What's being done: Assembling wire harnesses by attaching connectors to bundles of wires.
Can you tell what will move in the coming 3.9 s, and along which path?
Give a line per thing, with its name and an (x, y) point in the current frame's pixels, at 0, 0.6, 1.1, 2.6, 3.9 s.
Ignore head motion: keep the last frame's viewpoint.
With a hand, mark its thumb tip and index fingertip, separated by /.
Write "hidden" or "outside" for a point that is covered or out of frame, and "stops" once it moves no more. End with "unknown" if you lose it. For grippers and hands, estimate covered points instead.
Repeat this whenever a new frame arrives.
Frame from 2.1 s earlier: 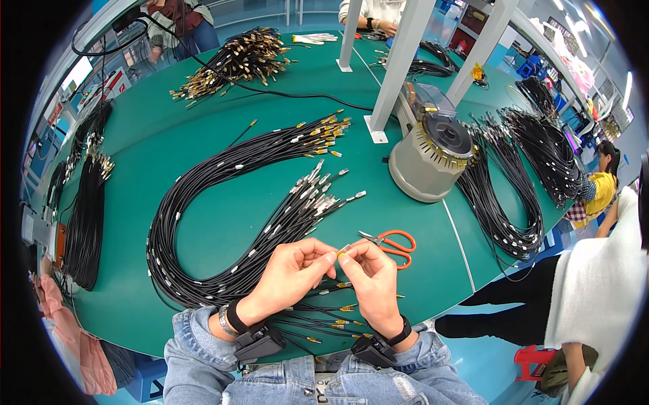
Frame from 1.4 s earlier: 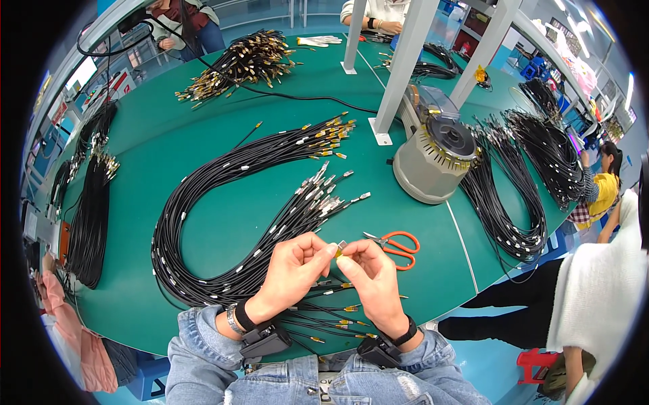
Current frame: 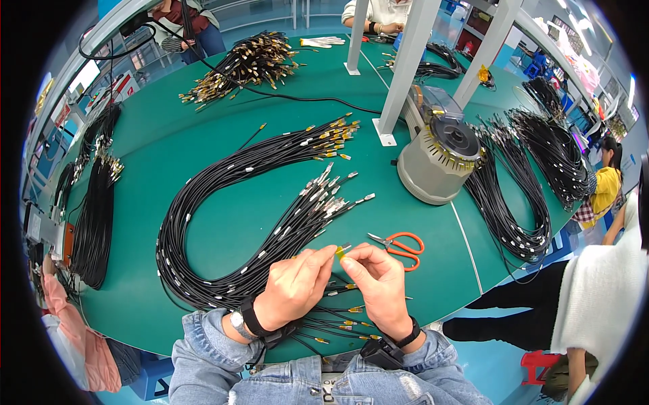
black cable with metal terminal: (336, 253) (335, 257) (333, 260) (364, 285) (365, 284)
small piece of yellow tape: (340, 251) (339, 257) (338, 258) (380, 281) (380, 281)
left hand: (326, 259)/(332, 249) (331, 262)/(333, 260) (331, 262)/(332, 266) (353, 300)/(351, 287) (351, 294)/(349, 281)
right hand: (345, 263)/(343, 260) (345, 263)/(343, 259) (341, 266)/(341, 259) (474, 175)/(467, 171) (483, 149)/(483, 150)

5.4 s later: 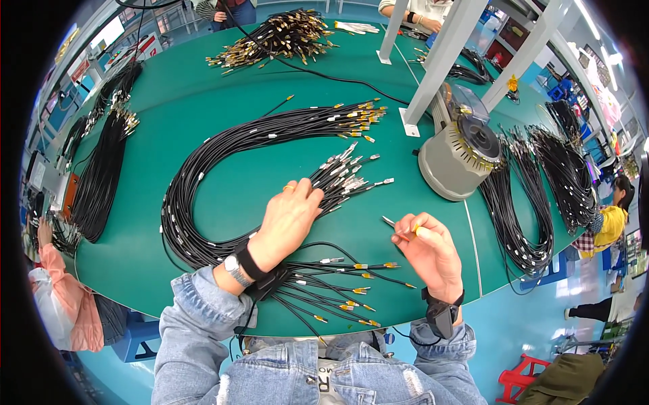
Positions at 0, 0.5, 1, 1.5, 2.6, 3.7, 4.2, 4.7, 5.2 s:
black cable with metal terminal: hidden (366, 185) (374, 226) (358, 238) (358, 244) (359, 239) (357, 241) (354, 249) (355, 246)
small piece of yellow tape: (417, 230) (438, 229) (402, 255) (372, 241) (366, 242) (362, 242) stops
left hand: (317, 212)/(315, 201) (361, 196)/(355, 186) (370, 235)/(370, 227) (342, 243)/(349, 238) (340, 250)/(349, 246) (339, 243)/(358, 233) (341, 245)/(358, 235) (351, 253)/(356, 243) (352, 246)/(350, 245)
right hand: (422, 232)/(417, 234) (443, 232)/(437, 232) (406, 260)/(401, 257) (374, 248)/(373, 244) (370, 246)/(368, 244) (374, 255)/(367, 244) (364, 256)/(362, 255) (364, 256)/(360, 254) (367, 251)/(362, 249)

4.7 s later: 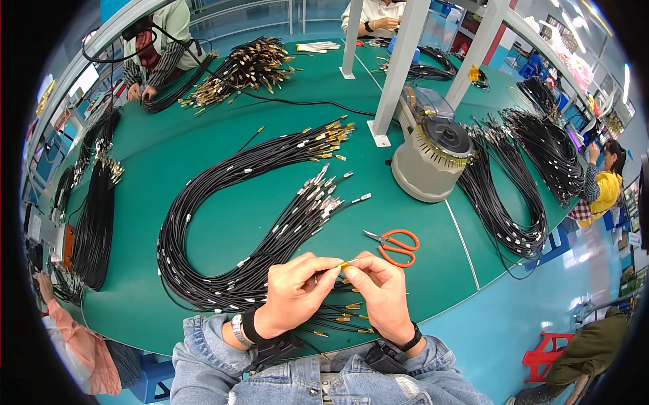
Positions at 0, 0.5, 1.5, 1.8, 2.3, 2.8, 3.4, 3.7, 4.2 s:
black cable with metal terminal: (338, 267) (338, 264) (339, 263) (340, 264) (333, 264) (346, 289) (362, 283) stops
small piece of yellow tape: (345, 265) (345, 262) (346, 259) (347, 261) (341, 259) (353, 290) (375, 280) stops
small piece of yellow tape: hidden hidden hidden hidden hidden hidden (472, 149) (472, 150) (477, 173)
left hand: (334, 272)/(336, 262) (333, 265)/(332, 264) (332, 265)/(332, 272) (335, 267)/(336, 278) (328, 255)/(334, 282) (340, 279)/(343, 292) (323, 325)/(325, 318) (316, 311)/(317, 304) (305, 291)/(304, 283)
right hand: (347, 273)/(344, 271) (349, 268)/(345, 266) (349, 267)/(347, 265) (347, 267)/(346, 262) (347, 262)/(341, 258) (365, 274)/(356, 262) (477, 146)/(476, 152) (477, 144)/(479, 151) (483, 168)/(478, 177)

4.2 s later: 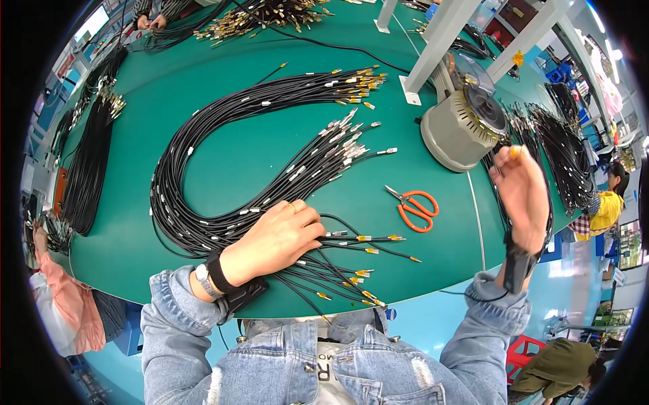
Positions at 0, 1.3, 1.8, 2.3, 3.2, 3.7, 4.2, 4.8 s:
black cable with metal terminal: (327, 235) (327, 235) (336, 243) (332, 240) (299, 198) (309, 205) stops
small piece of yellow tape: (514, 153) (445, 232) (437, 235) (433, 235) (334, 213) (336, 219) (330, 216) (330, 214)
left hand: (313, 244)/(314, 235) (314, 249)/(317, 241) (325, 238)/(320, 233) (320, 239)/(317, 234) (309, 207)/(303, 204) (317, 221)/(315, 216) stops
right hand: (522, 150)/(515, 157) (454, 229)/(445, 238) (447, 232)/(439, 240) (442, 234)/(434, 242) (343, 231)/(338, 219) (333, 230)/(335, 219) (329, 224)/(330, 218) (331, 223)/(331, 218)

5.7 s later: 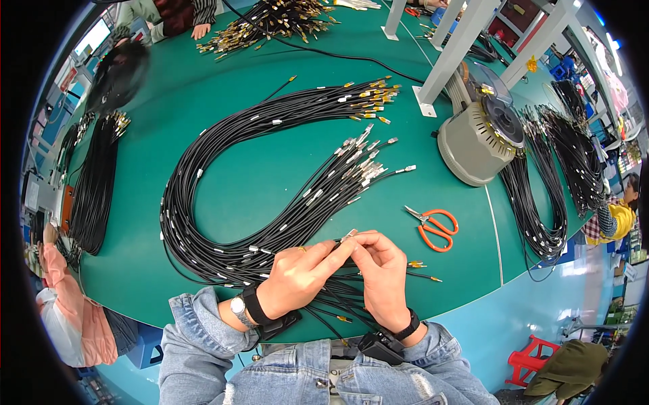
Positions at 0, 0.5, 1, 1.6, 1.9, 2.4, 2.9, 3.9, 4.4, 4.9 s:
black cable with metal terminal: (338, 243) (342, 238) (339, 239) (336, 239) (335, 241) (337, 245) (335, 242) (337, 247) (345, 265) (349, 264)
small piece of yellow tape: (348, 241) (347, 241) (344, 240) (343, 240) (342, 241) (345, 244) (342, 240) (344, 245) (353, 266) (357, 264)
left hand: (325, 256)/(347, 240) (324, 252)/(339, 233) (332, 246)/(335, 233) (331, 244)/(329, 241) (330, 245)/(328, 247) (332, 243)/(333, 254) (332, 241)/(332, 252) (335, 244)/(336, 261) (345, 262)/(340, 271) (340, 266)/(340, 264)
right hand: (350, 247)/(350, 243) (354, 246)/(348, 242) (350, 249)/(345, 246) (349, 253)/(347, 250) (348, 252)/(345, 250) (347, 252)/(345, 251) (347, 253)/(344, 251) (347, 255)/(346, 248) (352, 256)/(347, 251) (359, 272)/(355, 257)

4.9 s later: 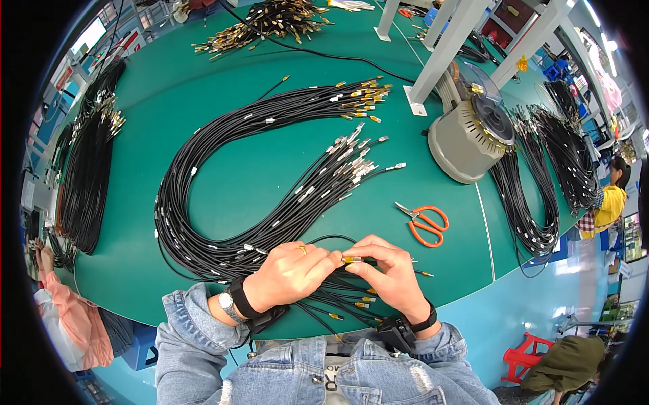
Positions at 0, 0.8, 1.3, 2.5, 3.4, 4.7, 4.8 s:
black cable with metal terminal: (341, 259) (342, 259) (339, 262) (356, 284) stops
small piece of yellow tape: (349, 259) hidden hidden (372, 285) stops
small piece of yellow tape: hidden hidden hidden (517, 144) (419, 196) (410, 208) (410, 205)
left hand: (332, 262)/(333, 259) (339, 263)/(334, 266) (342, 267)/(341, 259) (321, 228)/(320, 218) (306, 212)/(303, 206) (361, 200)/(361, 194) (354, 207)/(354, 201)
right hand: (351, 267)/(346, 252) (350, 266)/(347, 259) (361, 265)/(361, 255) (521, 147)/(516, 149) (426, 193)/(425, 203) (413, 217)/(408, 216) (414, 214)/(409, 212)

